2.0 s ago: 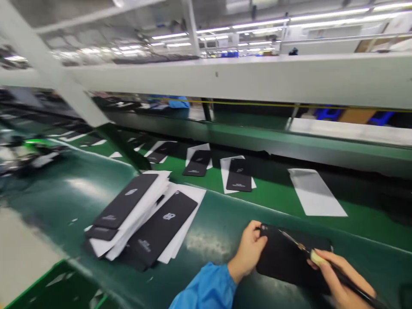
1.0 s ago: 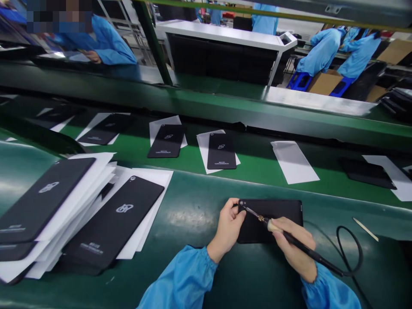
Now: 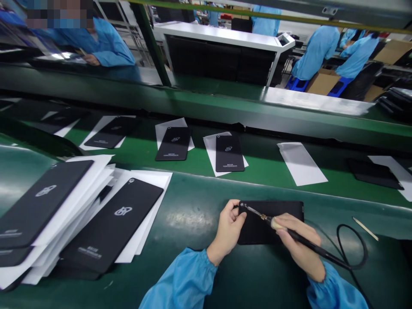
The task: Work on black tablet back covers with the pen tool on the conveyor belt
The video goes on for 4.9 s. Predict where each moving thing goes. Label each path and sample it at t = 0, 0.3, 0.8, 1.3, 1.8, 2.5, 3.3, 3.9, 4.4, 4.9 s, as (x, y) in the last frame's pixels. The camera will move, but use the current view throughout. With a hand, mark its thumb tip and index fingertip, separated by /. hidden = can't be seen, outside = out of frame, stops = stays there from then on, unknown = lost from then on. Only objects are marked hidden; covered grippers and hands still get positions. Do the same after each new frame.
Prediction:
soldering iron pen tool: (283, 228) (282, 223) (280, 218) (279, 222) (282, 225) (277, 228) (286, 204) (288, 165) (276, 165) (331, 180)
black tablet back cover: (270, 222) (271, 224) (272, 224) (277, 224) (277, 223) (277, 221) (282, 225) (327, 169) stops
black tablet back cover: (229, 153) (229, 153) (229, 153) (229, 153) (229, 153) (229, 153) (229, 153) (229, 153) (270, 152) (283, 191)
left hand: (251, 212)/(245, 208) (251, 212)/(245, 207) (250, 212)/(244, 208) (250, 213)/(245, 207) (249, 212)/(243, 206) (249, 212)/(243, 206) (251, 213)/(247, 207) (254, 215)/(251, 209) (253, 215)/(249, 208) (240, 203)/(237, 194)
right hand: (277, 229)/(272, 223) (277, 224)/(270, 219) (275, 220)/(270, 216) (273, 222)/(268, 218) (280, 225)/(275, 217) (273, 227)/(269, 220) (281, 208)/(273, 204) (277, 168)/(278, 163) (267, 166)/(269, 161) (320, 176)/(315, 177)

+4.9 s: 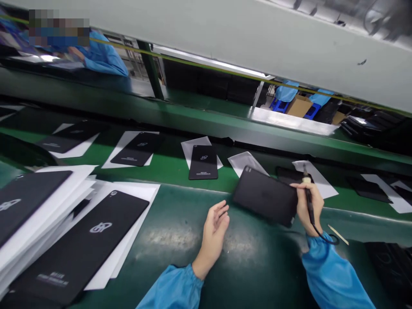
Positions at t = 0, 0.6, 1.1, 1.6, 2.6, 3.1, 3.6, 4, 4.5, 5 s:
soldering iron pen tool: (308, 191) (295, 206) (281, 232) (264, 235) (266, 227) (264, 223) (264, 226) (260, 229) (267, 239) (271, 240)
black tablet back cover: (265, 197) (257, 225) (254, 225) (253, 226) (254, 226) (254, 226) (254, 226) (255, 227) stops
left hand: (229, 215)/(226, 206) (235, 219)/(232, 214) (236, 221)/(231, 217) stops
right hand: (299, 187)/(296, 188) (283, 211)/(280, 201) (282, 233)/(271, 223) (262, 237)/(256, 232) (265, 226)/(258, 226) (260, 221)/(255, 222) (261, 226)/(255, 226) (258, 230)/(252, 228) (264, 238)/(260, 233) (268, 241)/(265, 234)

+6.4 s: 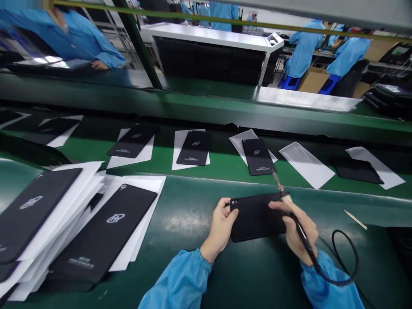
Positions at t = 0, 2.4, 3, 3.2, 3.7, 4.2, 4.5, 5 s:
soldering iron pen tool: (291, 209) (295, 195) (263, 220) (252, 225) (248, 224) (252, 220) (249, 215) (250, 215)
black tablet back cover: (259, 217) (316, 166) stops
black tablet back cover: (258, 156) (245, 214) (238, 221) (235, 220) stops
left hand: (241, 209)/(234, 205) (222, 204)/(215, 195) (223, 212)/(219, 206) stops
right hand: (279, 215)/(276, 202) (288, 196)/(289, 178) (255, 219)/(253, 212) (248, 226)/(243, 222) (244, 226)/(238, 220) (249, 222)/(243, 218) (244, 216)/(239, 215) (244, 215)/(240, 214)

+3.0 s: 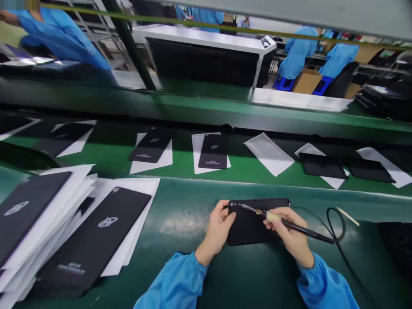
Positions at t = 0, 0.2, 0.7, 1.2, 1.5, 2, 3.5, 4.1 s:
soldering iron pen tool: (279, 220) (270, 225) (266, 225) (270, 220) (267, 216) (269, 216) (263, 227) (279, 217)
right hand: (271, 220)/(269, 213) (266, 227)/(261, 223) (261, 227)/(257, 221) (267, 222)/(262, 218) (262, 217)/(257, 216) (263, 216)/(258, 215) (261, 224)/(257, 222) (274, 221)/(271, 211)

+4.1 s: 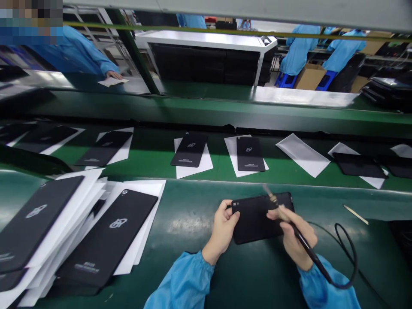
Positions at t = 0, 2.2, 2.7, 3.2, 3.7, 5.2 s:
soldering iron pen tool: (286, 216) hidden hidden hidden (270, 221) (271, 211)
black tablet back cover: (263, 218) hidden hidden (354, 172) stops
black tablet back cover: (250, 154) hidden hidden (260, 222) stops

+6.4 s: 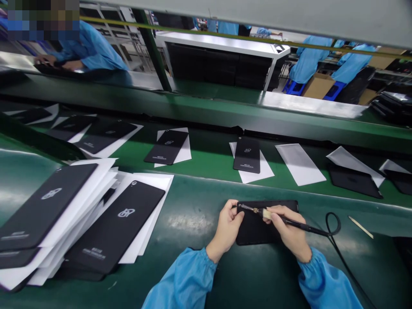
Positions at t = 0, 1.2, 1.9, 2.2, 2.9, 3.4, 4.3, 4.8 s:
soldering iron pen tool: (274, 216) (273, 228) (297, 213) (287, 198) (272, 168) (297, 166) (322, 210) (284, 233)
black tablet back cover: (267, 222) (269, 219) (270, 219) (278, 219) (333, 172) stops
black tablet back cover: (247, 154) (247, 154) (247, 154) (247, 154) (247, 154) (288, 148) (278, 231) (271, 224)
right hand: (271, 214)/(266, 213) (271, 226)/(267, 222) (285, 217)/(281, 207) (285, 199)/(277, 198) (262, 168)/(268, 163) (290, 161)/(292, 161) (316, 211)/(315, 196) (280, 233)/(276, 227)

